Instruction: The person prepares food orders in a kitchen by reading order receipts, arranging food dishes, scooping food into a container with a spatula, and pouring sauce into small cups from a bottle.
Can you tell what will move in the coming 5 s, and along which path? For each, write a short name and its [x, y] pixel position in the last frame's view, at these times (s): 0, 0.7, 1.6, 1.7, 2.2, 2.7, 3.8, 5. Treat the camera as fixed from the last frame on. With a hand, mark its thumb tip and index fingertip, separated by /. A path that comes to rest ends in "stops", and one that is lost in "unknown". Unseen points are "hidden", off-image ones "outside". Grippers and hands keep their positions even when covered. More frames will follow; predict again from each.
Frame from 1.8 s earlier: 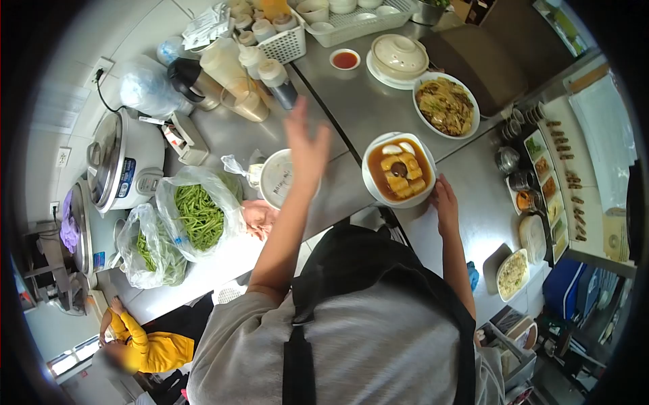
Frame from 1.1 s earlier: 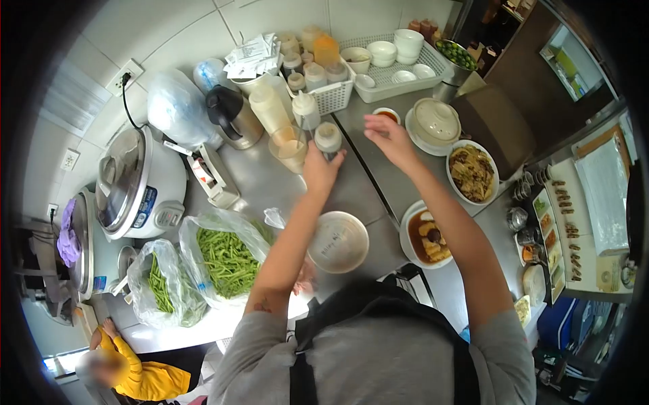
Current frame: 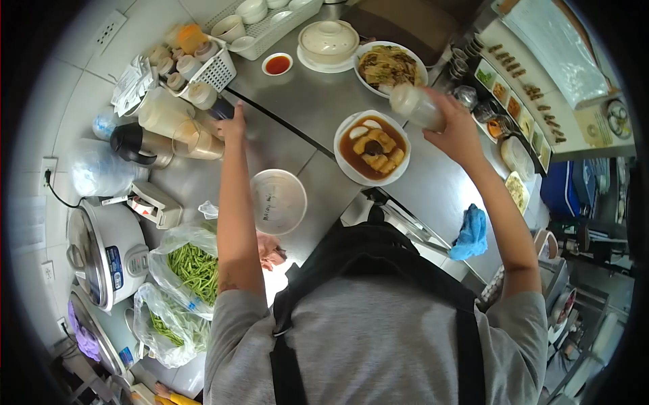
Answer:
white bowl of tofu in sauce on a plate: [372, 148] [372, 148] [372, 148] [372, 148] [372, 148] [367, 146] [338, 127] [321, 116]
squeeze bottle of red sauce: [418, 107] [429, 128] [242, 118] stops
wooden clothespin: hidden hidden hidden hidden hidden hidden [528, 70] [366, 124]
left hand: [241, 102]/[210, 123] [223, 190]/[212, 180] [240, 202]/[240, 203] [267, 202]/[266, 203] [336, 178]/[326, 166] [338, 163]/[334, 156] [303, 119]/[306, 117] [284, 27]/[283, 11]
right hand: [432, 129]/[423, 89] [445, 129]/[423, 112] [277, 122]/[277, 86] [320, 106]/[319, 89] [456, 121]/[448, 124] [438, 135]/[433, 134] [534, 72]/[534, 72] [399, 137]/[393, 142]

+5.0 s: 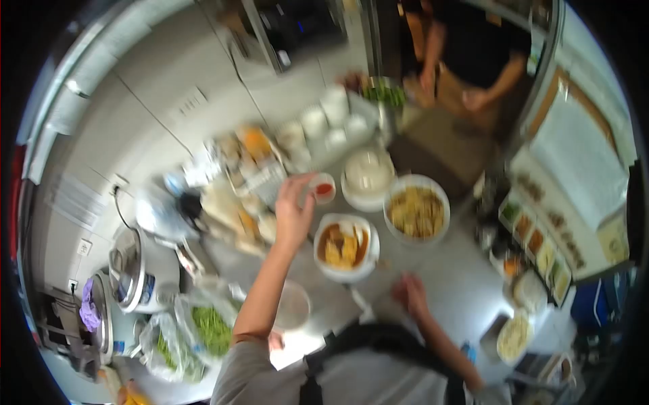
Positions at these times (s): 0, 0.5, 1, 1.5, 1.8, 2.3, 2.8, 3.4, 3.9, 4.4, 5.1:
paper order receipt: hidden outside [440, 282] [439, 280] [437, 287] [406, 115] outside hidden hidden hidden hidden
white plastic rice paddle: hidden hidden hidden hidden hidden hidden hidden hidden [133, 361] [144, 343] [130, 350]
left hand: [310, 185]/[310, 170] outside [428, 298]/[431, 288] [424, 297]/[432, 281] [426, 297]/[433, 282] [350, 309]/[356, 294] [246, 315]/[241, 308] [221, 333]/[216, 330] [119, 359]/[119, 359] [137, 349]/[137, 344] [138, 371]/[135, 366]
right hand: [405, 278]/[400, 281] [418, 287]/[415, 289] [439, 302]/[439, 298] [430, 294]/[431, 291] [449, 292]/[454, 291] [420, 111]/[413, 114] outside outside [108, 310]/[108, 308] [133, 347]/[132, 346] [195, 348]/[194, 343]

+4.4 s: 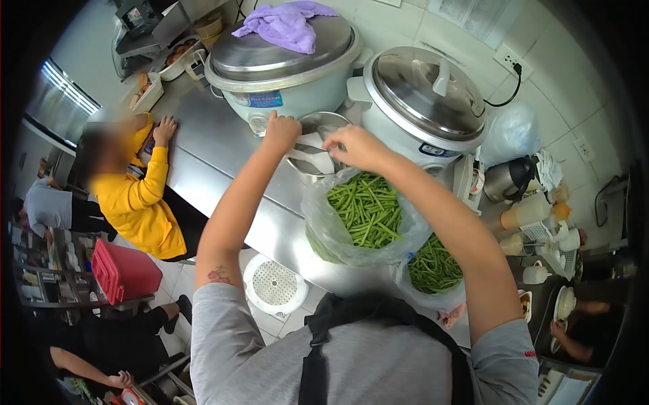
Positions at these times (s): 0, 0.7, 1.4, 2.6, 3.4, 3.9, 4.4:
white plastic rice paddle: [309, 144] [299, 134] [513, 395] outside outside outside outside
left hand: [288, 135]/[295, 131] [267, 166]/[270, 156] [480, 401]/[486, 394] outside outside outside [483, 404]/[485, 401]
right hand: [333, 149]/[328, 144] [452, 282]/[450, 273] [495, 404]/[499, 396] outside outside outside outside

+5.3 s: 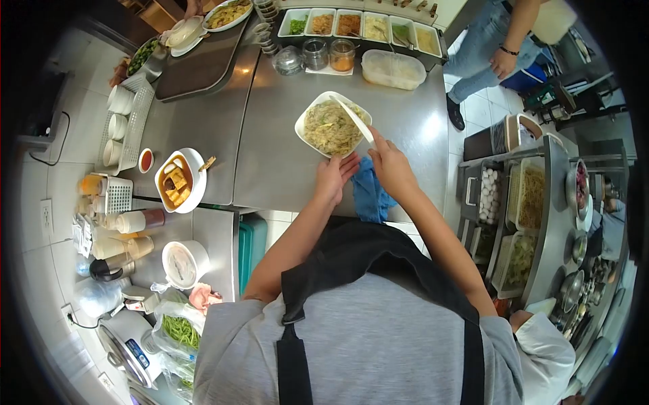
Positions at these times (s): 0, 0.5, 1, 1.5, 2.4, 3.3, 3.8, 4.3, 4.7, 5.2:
white plastic rice paddle: [355, 119] [350, 124] [348, 117] [334, 118] [355, 94] [172, 291] [183, 400] hidden hidden hidden
blue cloth: [370, 190] [370, 190] [370, 190] [370, 190] [370, 190] [370, 190] [370, 190] [370, 190] [368, 182] [452, 132]
left hand: [338, 151]/[346, 150] [334, 190]/[338, 179] [305, 227]/[304, 212] [246, 262]/[244, 248] [246, 257]/[243, 243] [197, 307]/[199, 289] [180, 402]/[182, 396] [124, 385]/[118, 383] [220, 234]/[219, 219] [294, 138]/[298, 144]
right hand: [372, 153]/[371, 129] [369, 152]/[366, 126] [374, 143]/[367, 120] [360, 143]/[350, 118] [372, 110]/[368, 107] [229, 309]/[197, 295] [213, 335]/[198, 333] [311, 212]/[309, 195] [363, 189]/[368, 170] [450, 131]/[459, 136]

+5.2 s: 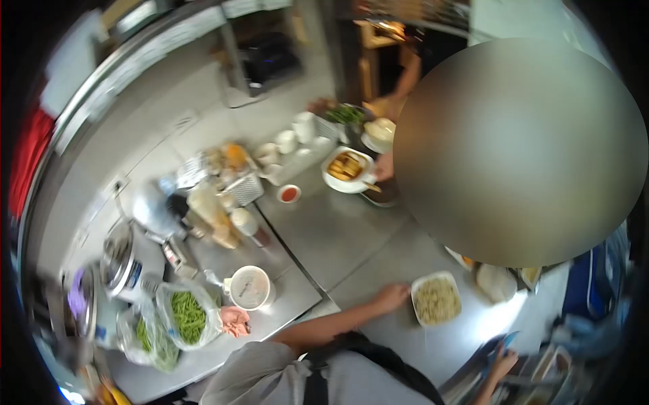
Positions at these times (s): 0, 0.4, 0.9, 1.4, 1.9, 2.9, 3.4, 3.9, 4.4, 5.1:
square white bowl of fried rice: [436, 300] [443, 297] [428, 303] [427, 299] [422, 279] [422, 279] [422, 279] [422, 277] [425, 279] [428, 277]
blue cloth: [502, 347] [467, 320] [452, 293] [422, 336] [441, 329] [448, 328] stops
wooden clothespin: hidden hidden hidden hidden hidden [520, 207] [516, 206] [448, 251] [431, 248] [428, 246]
left hand: [409, 290]/[406, 294] [429, 277]/[430, 274] [432, 276]/[431, 273] [409, 304]/[412, 314] [408, 304]/[405, 317] [337, 281]/[352, 282] [371, 295]/[379, 290] [402, 283]/[401, 268] [411, 256]/[410, 250] [363, 326]/[367, 319]
right hand: [501, 346]/[504, 352] [471, 293]/[469, 291] [445, 275]/[439, 271] [444, 319]/[436, 312] [461, 325]/[459, 322] [519, 203]/[523, 208] [521, 200]/[523, 201] [456, 247]/[457, 247] [436, 243]/[437, 242] [432, 247]/[432, 227]

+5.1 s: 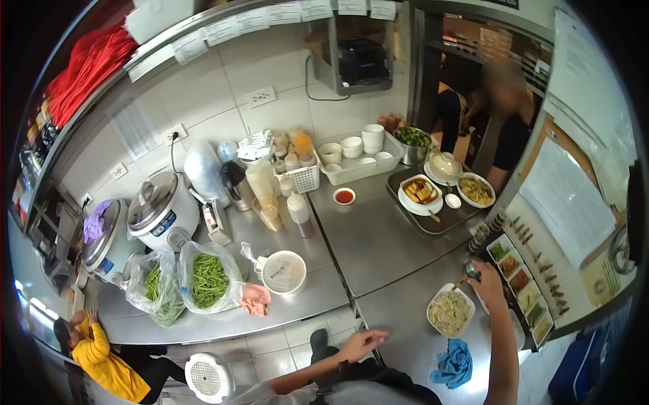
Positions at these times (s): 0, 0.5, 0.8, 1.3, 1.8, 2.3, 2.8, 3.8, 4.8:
left hand: [384, 339]/[388, 334] [336, 317]/[340, 317] [279, 278]/[286, 280] [223, 56]/[215, 30] [288, 288]/[299, 277] [286, 336]/[284, 335] [285, 336]/[282, 336] [287, 337]/[284, 337] [357, 296]/[361, 284]
right hand: [468, 282]/[472, 264] [343, 251]/[346, 255] [304, 249]/[310, 251] [319, 256]/[320, 261] [357, 290]/[360, 284] [358, 310]/[361, 295] [360, 308]/[362, 294] [361, 308]/[362, 294] [360, 301]/[365, 288]

